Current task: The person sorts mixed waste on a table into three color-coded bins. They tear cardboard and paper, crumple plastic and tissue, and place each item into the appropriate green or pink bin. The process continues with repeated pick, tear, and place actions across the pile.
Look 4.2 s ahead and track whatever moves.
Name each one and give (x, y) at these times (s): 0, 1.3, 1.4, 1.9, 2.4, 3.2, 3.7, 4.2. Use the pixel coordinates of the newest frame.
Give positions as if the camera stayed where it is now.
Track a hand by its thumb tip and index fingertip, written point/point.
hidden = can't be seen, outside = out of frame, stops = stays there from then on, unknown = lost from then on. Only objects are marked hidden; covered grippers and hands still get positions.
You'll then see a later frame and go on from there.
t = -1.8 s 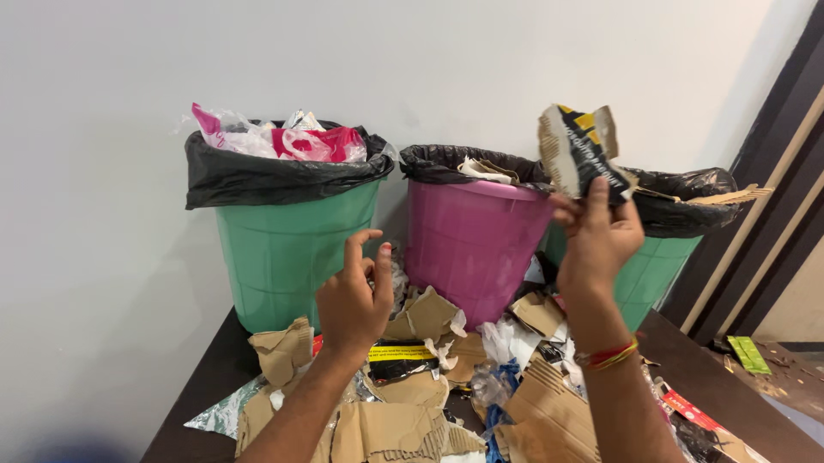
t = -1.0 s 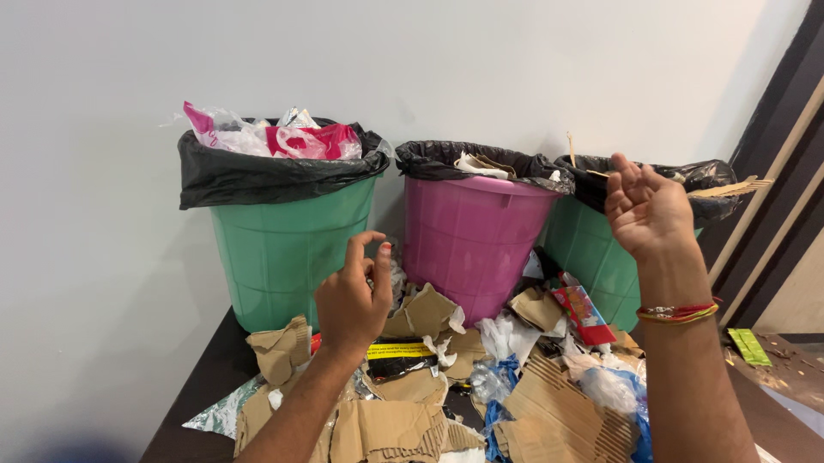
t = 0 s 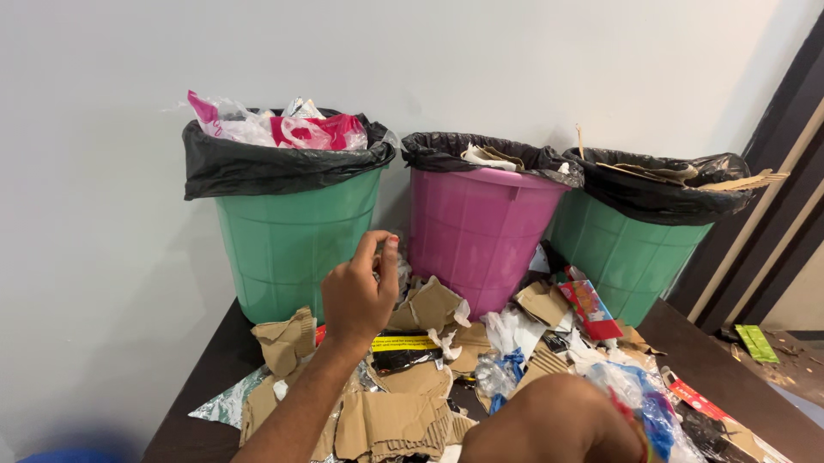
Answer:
brown corrugated cardboard piece: (547, 368) (547, 368) (547, 368) (547, 368) (547, 368) (449, 355) (424, 336) (424, 335)
thin white plastic bag: (615, 382) (615, 382) (615, 382) (615, 382) (615, 382) (485, 308) (457, 291) (451, 287)
crumpled blue plastic wrapper: (657, 422) (657, 422) (657, 422) (656, 422) (656, 421) (514, 343) (484, 330) (476, 335)
creased brown cardboard sheet: (393, 424) (394, 372) (392, 369) (401, 377) (394, 381) (369, 394) stops
left hand: (393, 241)/(391, 246) (419, 273)/(414, 273) (420, 273)/(413, 271) (429, 321)/(431, 301) (440, 335)/(429, 316) (455, 350)/(424, 316) (444, 322)/(415, 287) (430, 297)/(414, 269)
right hand: outside (429, 354)/(402, 322) (426, 331)/(412, 308) (494, 307)/(493, 284) (651, 454)/(685, 424) (482, 374)/(500, 359) (469, 361)/(492, 323) (447, 280)/(454, 267)

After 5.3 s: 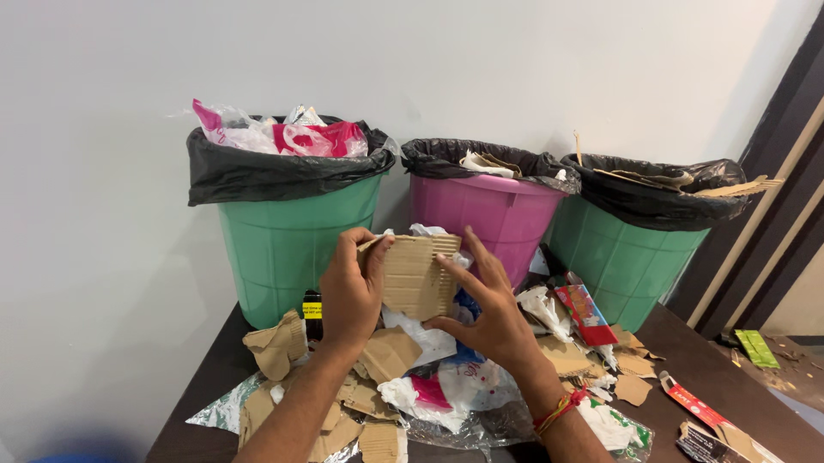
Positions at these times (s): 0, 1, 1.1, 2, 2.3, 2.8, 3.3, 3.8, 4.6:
brown corrugated cardboard piece: (418, 275) (473, 222) (482, 217) (588, 154) (647, 133) (654, 160) (640, 177) stops
thin white plastic bag: (431, 234) (406, 261) (417, 267) (418, 269) (418, 269) (418, 269) (418, 269) (421, 263) (430, 263)
left hand: (389, 242)/(370, 239) (458, 302)/(423, 226) (457, 305)/(437, 247) (437, 307)/(432, 290) (432, 304)/(430, 289) (430, 303)/(430, 289) (429, 295)/(429, 286) (424, 284)/(422, 273) (408, 259)/(405, 254)
right hand: (430, 326)/(437, 259) (501, 267)/(508, 258) (504, 266)/(512, 257) (605, 208)/(613, 194) (654, 181)/(660, 168) (665, 177)/(675, 167) (654, 182)/(690, 171) (488, 243)/(489, 233) (412, 302)/(428, 256)

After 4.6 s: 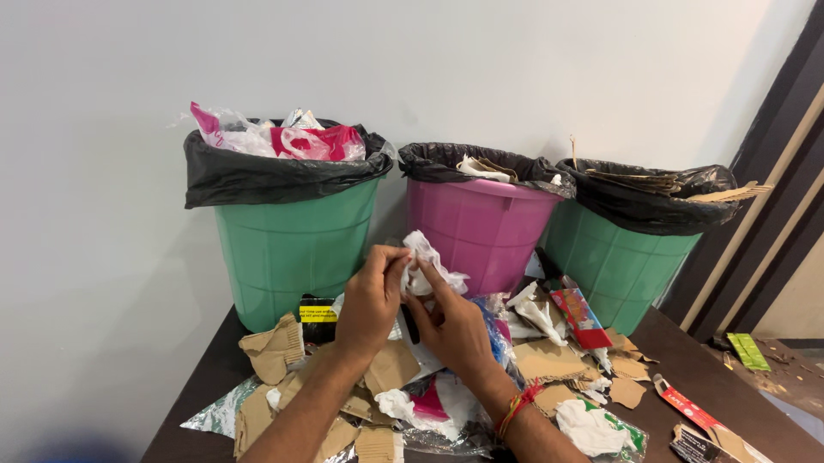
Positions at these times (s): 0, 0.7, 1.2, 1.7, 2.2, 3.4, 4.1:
thin white plastic bag: (427, 264) (420, 257) (430, 261) (438, 282) (448, 325) (426, 288) (417, 269)
left hand: (405, 260)/(403, 255) (404, 269)/(408, 253) (406, 278)/(410, 261) (378, 261)/(392, 238) (433, 299)/(422, 239) (436, 293)/(431, 268) (401, 259)/(392, 239)
right hand: (410, 303)/(426, 257) (442, 284)/(445, 269) (442, 287)/(443, 268) (452, 298)/(459, 268) (427, 308)/(448, 276) (446, 303)/(447, 279) (402, 320)/(412, 301)

